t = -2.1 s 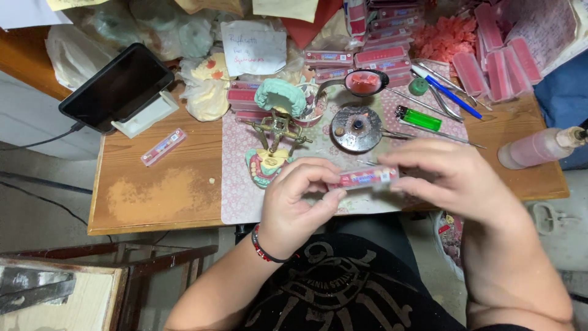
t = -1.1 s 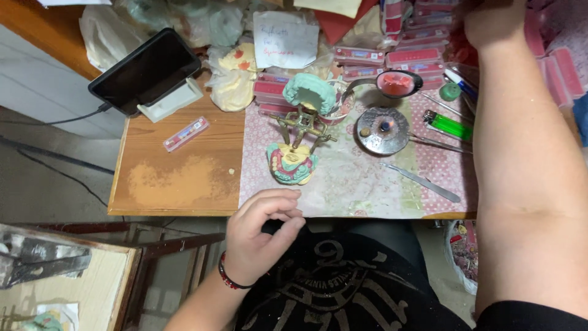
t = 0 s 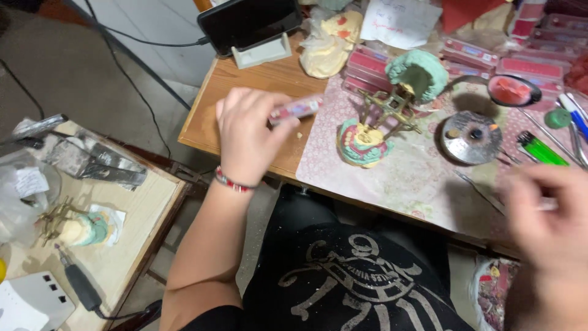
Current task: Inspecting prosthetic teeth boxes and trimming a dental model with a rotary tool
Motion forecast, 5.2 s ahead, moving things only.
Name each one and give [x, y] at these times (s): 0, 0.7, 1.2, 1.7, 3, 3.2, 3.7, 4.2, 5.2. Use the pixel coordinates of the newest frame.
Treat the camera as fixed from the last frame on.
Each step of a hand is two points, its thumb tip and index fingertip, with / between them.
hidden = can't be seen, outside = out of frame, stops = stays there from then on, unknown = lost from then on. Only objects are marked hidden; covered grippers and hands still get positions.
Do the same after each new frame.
clear pink teeth box with label: [296, 109] [507, 192] [579, 157] outside hidden hidden hidden hidden hidden
left hand: [299, 121]/[288, 106] [358, 176]/[341, 135] [303, 134]/[277, 104] [302, 132]/[286, 112] [288, 127]/[292, 116] [296, 127]/[298, 118] [298, 133]/[298, 126] stops
right hand: [514, 176]/[514, 174] [522, 216]/outside outside outside unknown

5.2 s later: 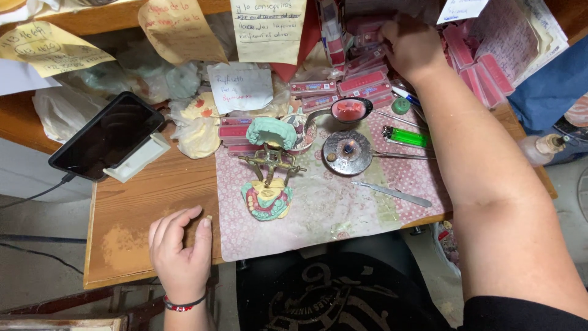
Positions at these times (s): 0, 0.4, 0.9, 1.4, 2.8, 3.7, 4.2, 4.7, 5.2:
right hand: [386, 45]/[383, 33] [392, 53]/[376, 47] [389, 52]/[380, 55] [379, 55]/[377, 58] [381, 130]/[373, 97] [380, 121]/[385, 108] [378, 106]/[379, 93] [372, 96]/[369, 83] unknown

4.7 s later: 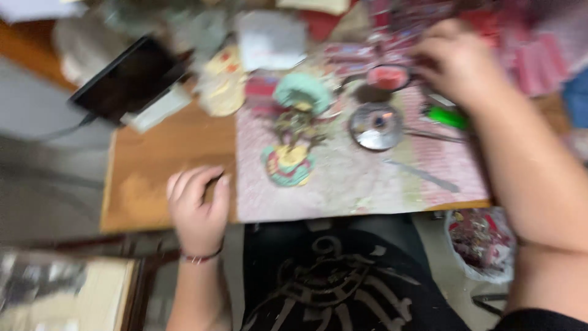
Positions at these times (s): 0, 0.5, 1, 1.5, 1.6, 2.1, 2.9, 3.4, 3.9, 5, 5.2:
small cream prosthetic tooth: [226, 179] [226, 179] hidden hidden hidden hidden hidden hidden outside outside outside
left hand: [222, 177]/[221, 174] [210, 185]/[210, 177] [239, 216]/[238, 218] [249, 326]/[247, 320] outside outside outside outside outside outside outside

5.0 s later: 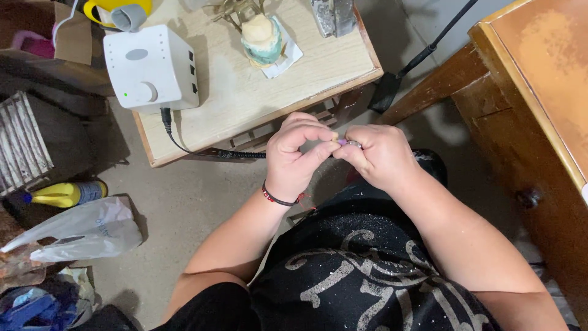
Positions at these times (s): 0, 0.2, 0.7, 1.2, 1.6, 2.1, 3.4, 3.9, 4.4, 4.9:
right hand: [333, 143]/[355, 152] [334, 144]/[355, 151] [339, 145]/[361, 150] [341, 143]/[362, 148] [343, 142]/[364, 149] stops

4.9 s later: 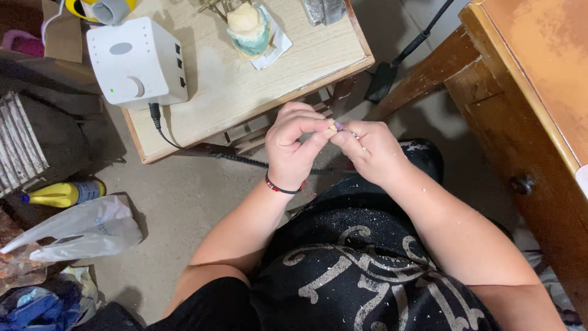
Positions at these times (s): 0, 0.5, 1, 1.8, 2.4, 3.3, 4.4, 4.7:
right hand: [336, 133]/[349, 150] [333, 132]/[352, 144] [334, 134]/[353, 142] [335, 135]/[355, 141] [336, 132]/[355, 137] [336, 134]/[352, 141] [336, 133]/[357, 144] [337, 134]/[358, 146]

